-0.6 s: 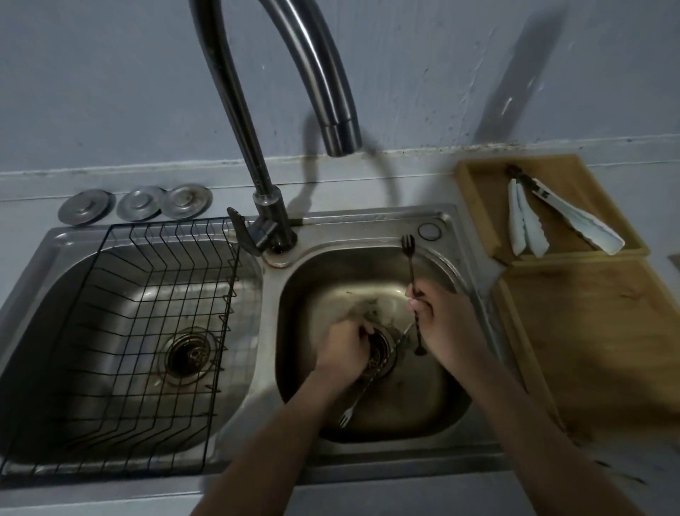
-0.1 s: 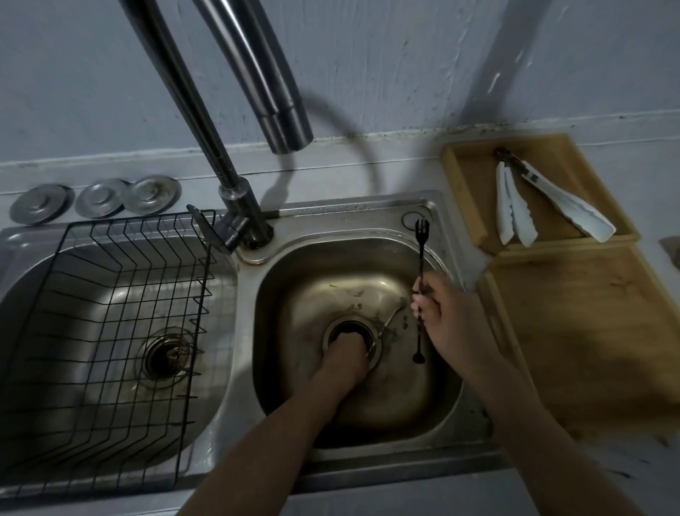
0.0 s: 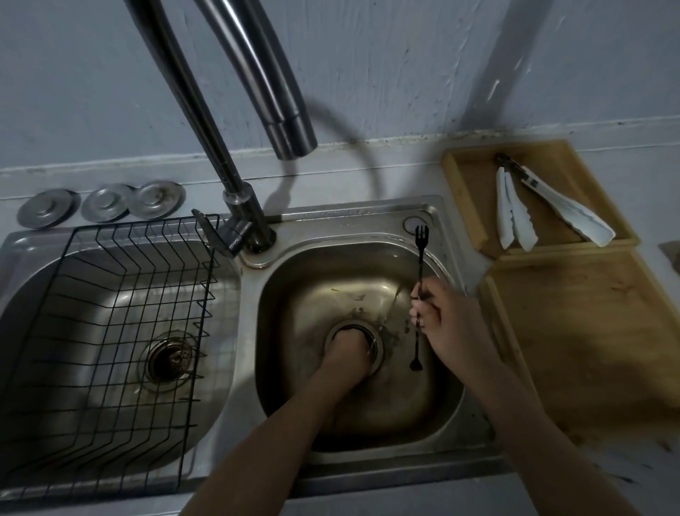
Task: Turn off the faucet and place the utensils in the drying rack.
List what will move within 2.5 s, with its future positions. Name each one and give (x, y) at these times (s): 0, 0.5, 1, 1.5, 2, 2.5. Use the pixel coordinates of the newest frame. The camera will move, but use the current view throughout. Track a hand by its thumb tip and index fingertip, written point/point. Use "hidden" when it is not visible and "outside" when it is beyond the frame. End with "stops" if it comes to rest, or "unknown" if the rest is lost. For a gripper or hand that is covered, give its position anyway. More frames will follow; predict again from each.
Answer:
long dark-looking metal cocktail fork: (419, 297) (332, 305) (223, 337) (138, 362) (167, 347) (168, 353)
long silver twisted cocktail fork: (365, 344) (273, 325) (31, 362) (91, 350) (116, 352) (117, 356)
left hand: (365, 347)/(364, 349) (278, 320)/(281, 317) (65, 333)/(66, 335) (104, 334)/(111, 335) (125, 346)/(125, 346) (130, 348)/(125, 345)
right hand: (416, 302)/(411, 300) (327, 328)/(327, 324) (112, 356)/(69, 375) (157, 357)/(138, 361) (156, 349)/(161, 350) (152, 353)/(159, 358)

